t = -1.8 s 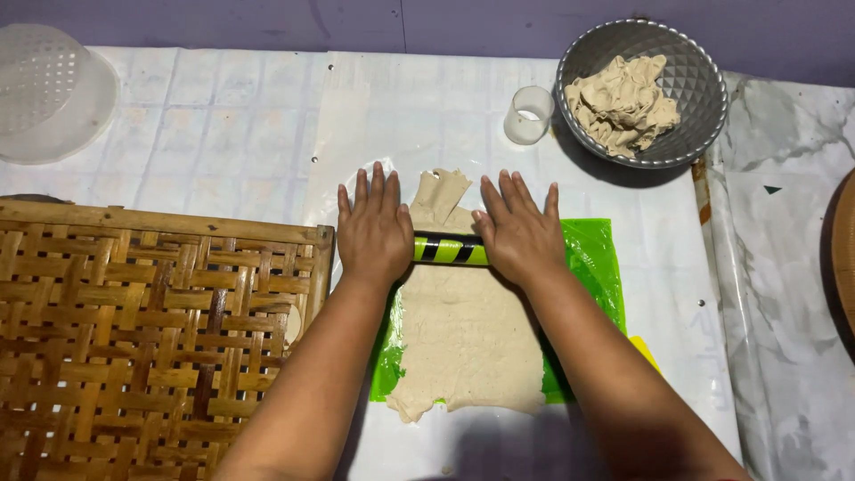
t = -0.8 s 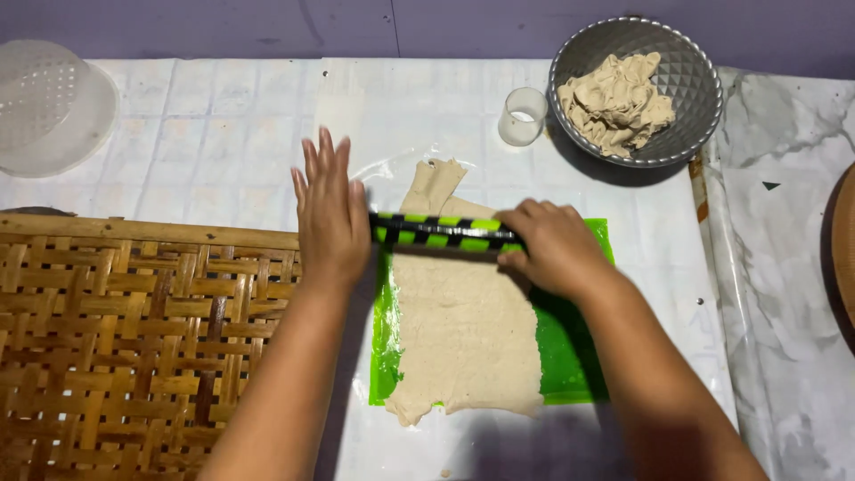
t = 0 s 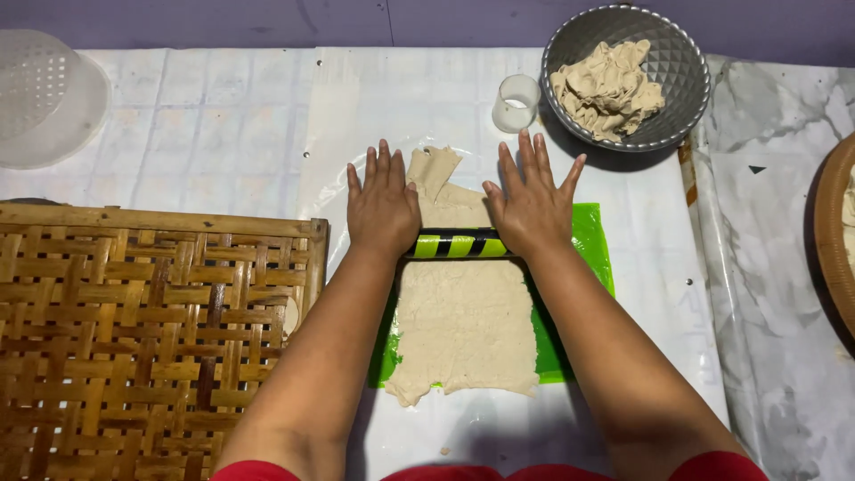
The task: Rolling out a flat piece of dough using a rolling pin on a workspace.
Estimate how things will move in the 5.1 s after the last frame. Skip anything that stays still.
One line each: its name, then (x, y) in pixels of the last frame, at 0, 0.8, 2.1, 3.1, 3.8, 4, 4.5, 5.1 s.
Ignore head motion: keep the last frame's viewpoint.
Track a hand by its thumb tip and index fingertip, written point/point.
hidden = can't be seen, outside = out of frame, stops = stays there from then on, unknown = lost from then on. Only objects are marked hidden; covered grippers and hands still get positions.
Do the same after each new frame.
green and black striped rolling pin: (458, 244) (451, 244) (449, 213) (450, 303) (457, 349) (460, 361) (457, 368) (456, 433)
left hand: (408, 189)/(393, 154) (405, 206)/(392, 173) (400, 154)/(379, 123) (393, 214)/(360, 179) (403, 329)/(393, 286) (406, 346)/(397, 300) (401, 321)/(387, 272) (411, 450)/(405, 404)
right hand: (488, 187)/(501, 149) (480, 216)/(496, 182) (472, 168)/(490, 144) (487, 314)/(490, 270) (489, 346)/(508, 297) (494, 364)/(514, 311) (494, 309)/(502, 269) (512, 454)/(504, 404)

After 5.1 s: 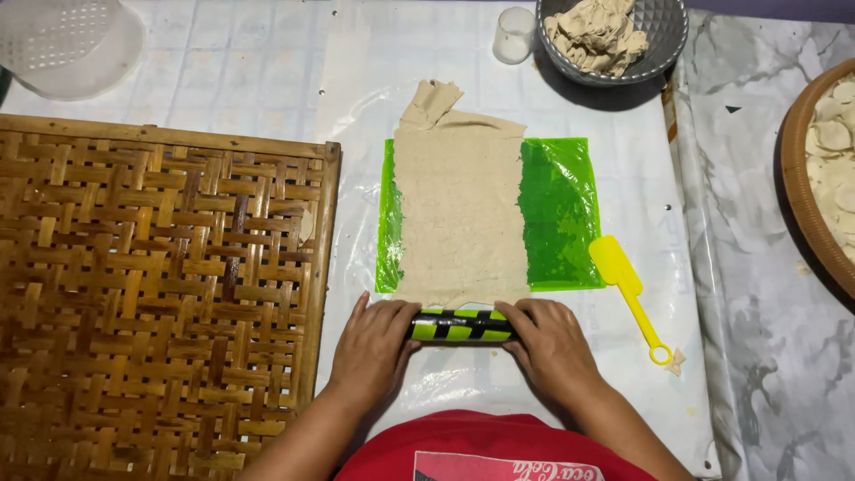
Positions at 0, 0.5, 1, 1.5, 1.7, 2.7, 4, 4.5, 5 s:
green and black striped rolling pin: (460, 325) (462, 250) (460, 299) (463, 212) (461, 189) (455, 159) (448, 176) (454, 152) (442, 188)
left hand: (419, 340)/(414, 302) (425, 206)/(413, 191) (411, 320)/(413, 281) (419, 223)/(412, 187) (423, 180)/(409, 147) (417, 138)/(406, 108) (407, 184)/(396, 152) (416, 117)/(404, 94) (403, 207)/(390, 172)
right hand: (509, 342)/(502, 297) (496, 210)/(503, 183) (504, 315)/(505, 268) (494, 233)/(510, 194) (485, 185)/(510, 150) (481, 149)/(493, 114) (476, 210)/(480, 174) (474, 118)/(485, 89) (458, 219)/(471, 173)

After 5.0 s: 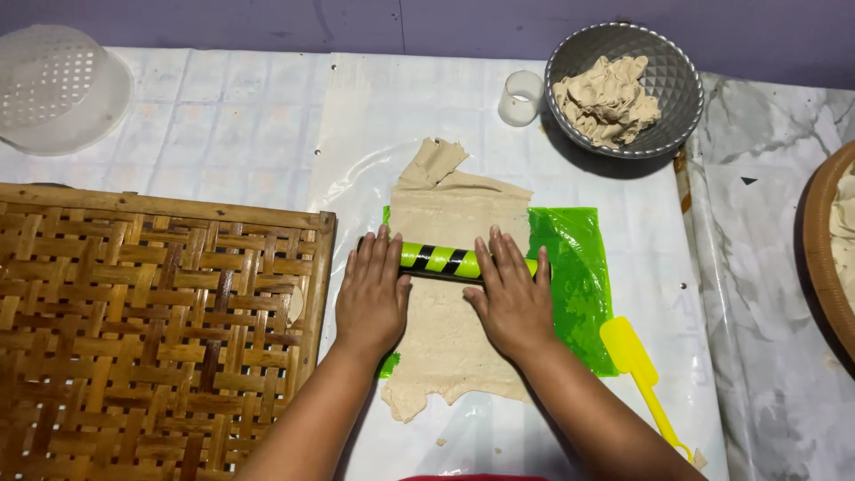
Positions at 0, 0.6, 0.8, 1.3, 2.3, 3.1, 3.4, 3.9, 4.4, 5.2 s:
green and black striped rolling pin: (452, 262) (456, 273) (453, 287) (445, 320) (444, 393) (679, 300) (693, 307) (700, 318) stops
yellow plastic spatula: (644, 383) (644, 383) (644, 383) (644, 383) (644, 383) (644, 383) (644, 383) (613, 373) (463, 380) (652, 426)
left hand: (407, 273)/(394, 234) (410, 221)/(394, 178) (401, 253)/(390, 211) (399, 299)/(390, 272) (388, 399)/(382, 354) (444, 447)/(439, 400) (434, 441)/(438, 406) (430, 440)/(439, 409) (431, 438)/(435, 413) (420, 440)/(392, 406)
right hand: (466, 287)/(481, 239) (481, 222)/(496, 186) (478, 254)/(488, 219) (474, 305)/(490, 263) (473, 404)/(491, 349) (686, 351)/(727, 318) (689, 359)/(717, 334) (586, 369)/(584, 359) (436, 399)/(435, 396) (609, 416)/(625, 409)

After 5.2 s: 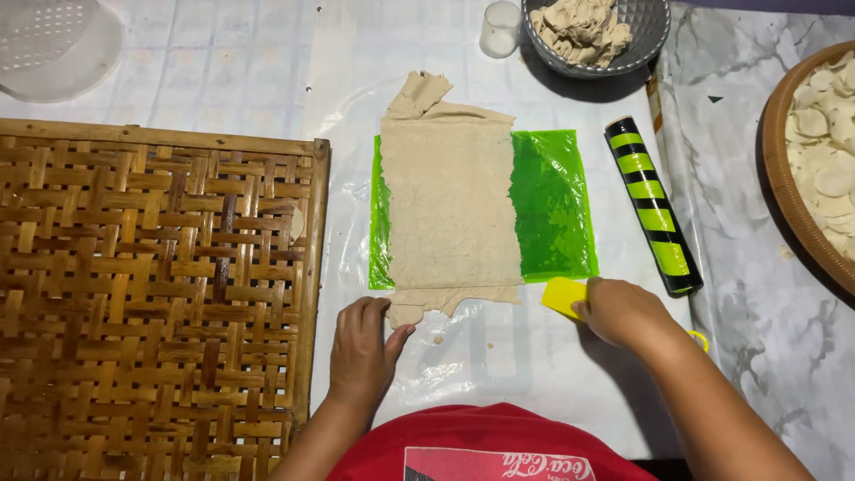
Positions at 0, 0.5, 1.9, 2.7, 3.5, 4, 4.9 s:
green and black striped rolling pin: (653, 204) (653, 204) (653, 204) (602, 170) (421, 210) (423, 223) (431, 276)
yellow plastic spatula: (619, 313) (477, 322) (555, 301) (540, 303) stops
trimmed strip of dough: (452, 299) (411, 305) (377, 215) (374, 220) hidden hidden hidden
left hand: (409, 328)/(383, 299) (421, 320)/(390, 287) (374, 231)/(364, 209) (321, 223)/(320, 196) (367, 159)/(357, 126) (366, 195)/(351, 161) (370, 298)/(359, 258)
right hand: (578, 303)/(592, 298) (448, 321)/(459, 313) (545, 312)/(534, 275) (601, 218)/(624, 170) (428, 189)/(441, 158) (430, 222)/(436, 182) (448, 295)/(432, 251)

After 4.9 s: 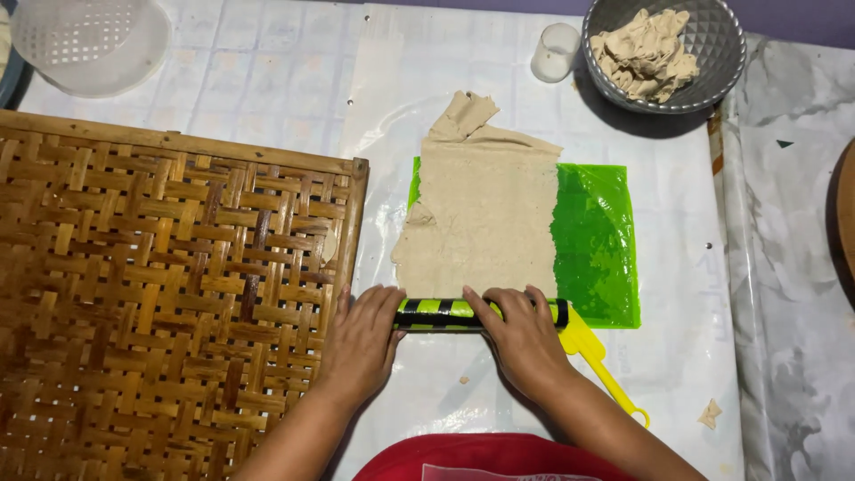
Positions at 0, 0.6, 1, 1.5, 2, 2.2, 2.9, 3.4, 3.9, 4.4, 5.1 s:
green and black striped rolling pin: (470, 315) (468, 235) (466, 209) (472, 201) (475, 171) (475, 170) (479, 213) (481, 163) (475, 176) (473, 197) (567, 218)
left hand: (403, 327)/(395, 284) (416, 205)/(401, 171) (412, 150)/(393, 115) (425, 169)/(411, 137) (421, 116)/(405, 87) (414, 97)/(403, 71) (424, 193)/(410, 164) (428, 97)/(410, 74) (424, 127)/(410, 100) (424, 170)/(405, 135) (403, 311)/(405, 286)
right hand: (484, 333)/(471, 285) (465, 220)/(494, 184) (470, 163)/(486, 131) (453, 194)/(477, 154) (468, 124)/(479, 111) (490, 192)/(488, 152) (495, 217)/(518, 176) (504, 98)/(521, 66) (496, 132)/(509, 99) (487, 186)/(504, 144) (585, 257)/(601, 218)

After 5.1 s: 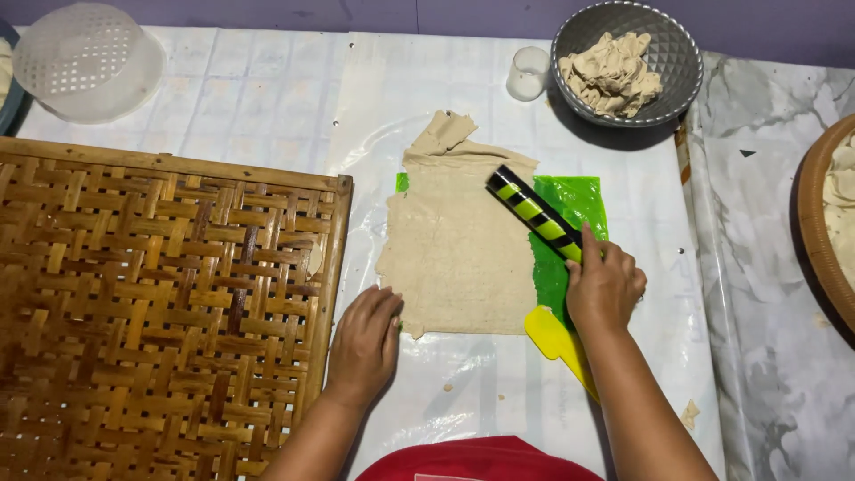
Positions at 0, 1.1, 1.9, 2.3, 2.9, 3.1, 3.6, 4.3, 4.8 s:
green and black striped rolling pin: (552, 230) (599, 259) (599, 259) (599, 259) (599, 259) (599, 259) (599, 259) (485, 210) (475, 212)
yellow plastic spatula: (572, 361) (529, 216) (505, 109) (490, 119) (430, 174) (438, 175) (486, 284) stops
small pinch of dough: hidden hidden (473, 111) (471, 116) (409, 185) (406, 181) hidden hidden hidden
left hand: (394, 322)/(396, 298) (429, 339)/(425, 303) (427, 338)/(422, 306) (427, 337)/(422, 305) (424, 332)/(423, 300) (413, 306)/(417, 279) (432, 210)/(421, 176) (403, 148)/(400, 123) (407, 178)/(395, 151)
right hand: (569, 266)/(582, 228) (513, 198)/(529, 196) (497, 117)/(496, 105) (473, 121)/(482, 107) (411, 179)/(416, 170) (418, 180)/(422, 169) (488, 288)/(512, 243) (482, 221)/(482, 175) (461, 223)/(470, 181)

